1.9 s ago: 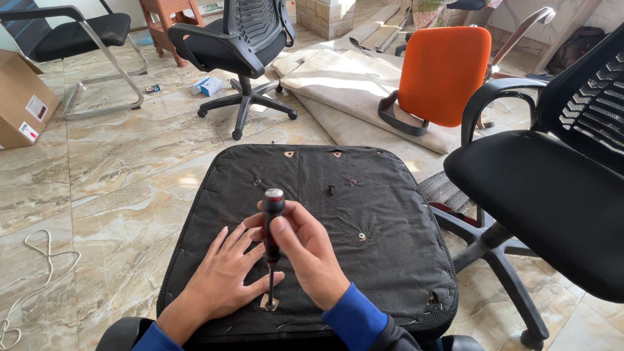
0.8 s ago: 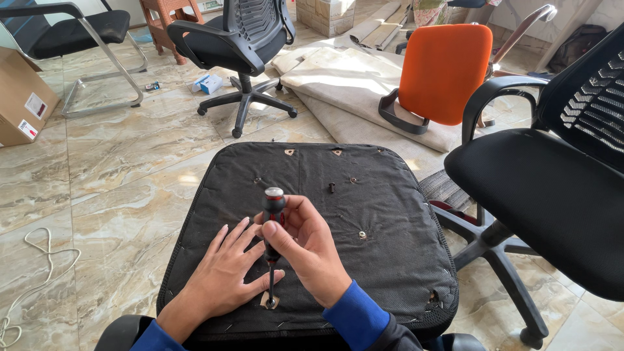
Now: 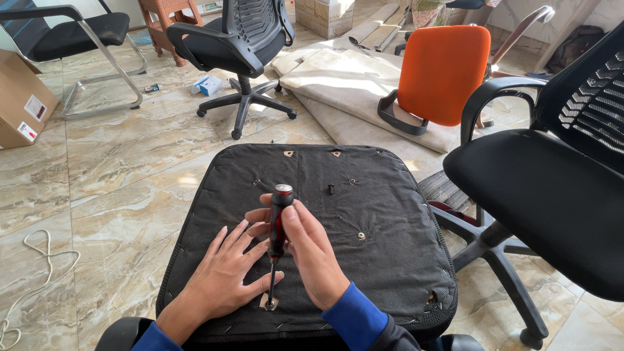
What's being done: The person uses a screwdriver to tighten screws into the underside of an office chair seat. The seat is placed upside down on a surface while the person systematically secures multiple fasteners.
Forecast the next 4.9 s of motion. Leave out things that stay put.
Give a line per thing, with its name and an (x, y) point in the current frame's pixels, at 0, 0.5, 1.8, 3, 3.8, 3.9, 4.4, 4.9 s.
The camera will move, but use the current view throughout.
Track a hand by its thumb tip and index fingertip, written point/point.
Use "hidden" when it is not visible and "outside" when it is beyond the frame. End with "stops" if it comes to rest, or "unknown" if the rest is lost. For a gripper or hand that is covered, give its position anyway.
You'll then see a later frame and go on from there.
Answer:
red and black screwdriver: (276, 244) (278, 243) (293, 253) (288, 247) (274, 246) (287, 248) stops
right hand: (288, 212)/(265, 205) (292, 211)/(268, 205) (280, 214)/(282, 210) (281, 219)/(277, 200) (271, 228)/(272, 209) (268, 223)/(277, 205) (272, 225)/(275, 206) (269, 224)/(270, 211)

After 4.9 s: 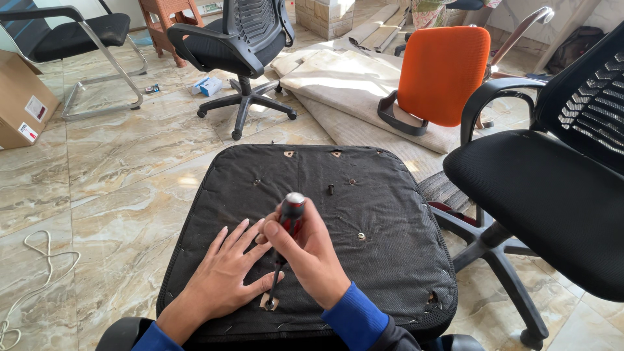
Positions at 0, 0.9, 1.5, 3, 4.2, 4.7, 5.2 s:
red and black screwdriver: (284, 248) (274, 247) (289, 247) (279, 249) (309, 226) (380, 210) (417, 209)
right hand: (270, 224)/(271, 212) (268, 228)/(271, 211) (269, 226)/(273, 214) (267, 226)/(272, 208) (307, 212)/(310, 188) (398, 196)/(394, 185) (431, 194)/(440, 190)

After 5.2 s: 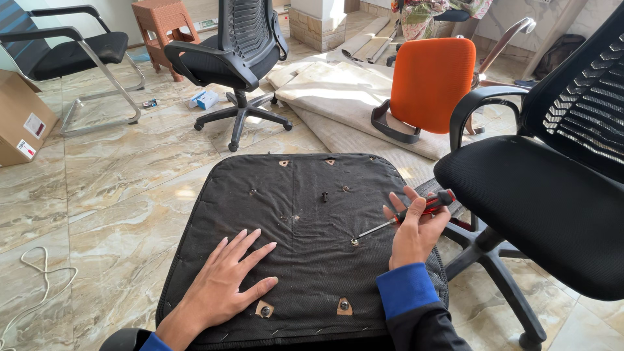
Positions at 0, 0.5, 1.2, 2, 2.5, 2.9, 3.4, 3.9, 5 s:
red and black screwdriver: (408, 214) (408, 211) (390, 210) (402, 209) (400, 221) (402, 224) (395, 196) (383, 191) (369, 188)
left hand: (275, 284)/(273, 243) (276, 284)/(274, 242) (277, 284)/(275, 242) (259, 255)/(241, 224) (245, 246)/(243, 224) (249, 250)/(248, 236) stops
right hand: (421, 199)/(429, 195) (415, 198)/(430, 189) (385, 207)/(390, 189) (434, 192)/(405, 195) (432, 196)/(404, 200) (432, 195)/(406, 197) (423, 175)/(393, 168) (409, 171)/(378, 170) (383, 167)/(359, 171)

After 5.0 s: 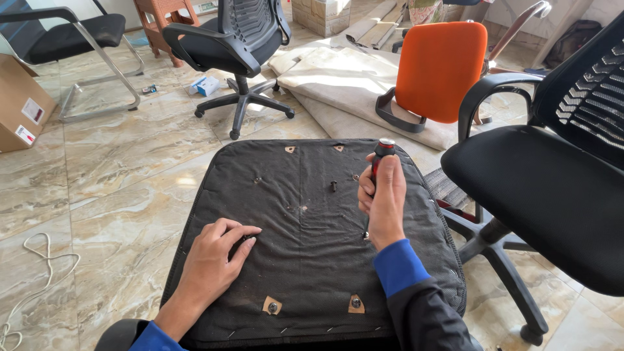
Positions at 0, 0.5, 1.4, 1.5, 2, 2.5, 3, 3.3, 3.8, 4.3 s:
red and black screwdriver: (378, 180) (355, 212) (338, 194) (342, 195) (349, 206) (443, 221) (450, 262) (459, 292) (462, 310) (461, 310)
right hand: (394, 159)/(368, 163) (339, 210)/(354, 208) (331, 197)/(339, 188) (335, 199)/(343, 191) (338, 208)/(343, 197) (417, 218)/(420, 206) (420, 264)/(426, 254) (428, 292)/(433, 278) (434, 306)/(441, 292) (431, 309)/(440, 298)

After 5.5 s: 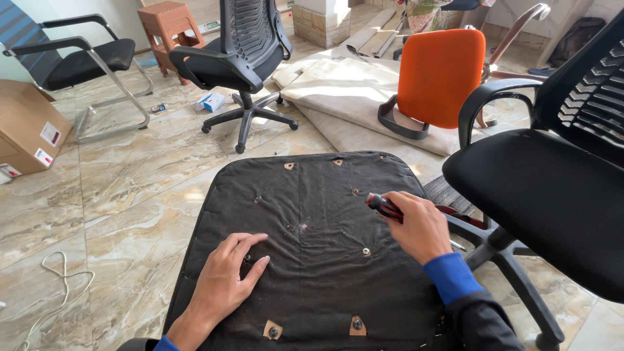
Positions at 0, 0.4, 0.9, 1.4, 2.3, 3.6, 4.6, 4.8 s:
red and black screwdriver: (397, 213) (384, 187) (366, 168) (358, 162) (361, 167) (358, 169) (363, 164) (364, 164)
left hand: (267, 260)/(263, 238) (319, 234)/(309, 202) (334, 230)/(320, 202) (334, 232)/(321, 203) (334, 243)/(321, 219) (343, 196)/(328, 169) (352, 189)/(340, 162) (351, 190)/(341, 165)
right hand: (382, 214)/(383, 199) (376, 188)/(374, 176) (360, 170)/(359, 157) (347, 162)/(351, 150) (351, 169)/(352, 157) stops

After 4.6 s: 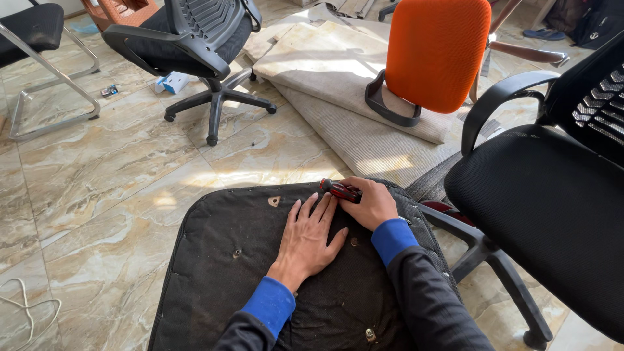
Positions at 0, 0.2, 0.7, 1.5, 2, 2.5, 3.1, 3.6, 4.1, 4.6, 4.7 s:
red and black screwdriver: (355, 196) (356, 195) (353, 185) (342, 155) (343, 155) (336, 161) (360, 160) (353, 190) (351, 198) stops
left hand: (344, 230)/(329, 195) (343, 230)/(330, 197) (344, 229)/(332, 194) (345, 229)/(333, 194) (345, 229)/(333, 194) (336, 238)/(328, 207) (335, 238)/(324, 206) (334, 225)/(324, 195) (335, 224)/(328, 196) (333, 223)/(324, 203) (332, 222)/(323, 202)
right hand: (341, 201)/(341, 183) (342, 203)/(340, 184) (340, 193)/(345, 175) (324, 154)/(343, 115) (336, 157)/(345, 117) (325, 162)/(331, 126) (351, 162)/(372, 122) (333, 192)/(344, 181) (339, 197)/(344, 187) (334, 202)/(339, 190) (334, 204)/(338, 194)

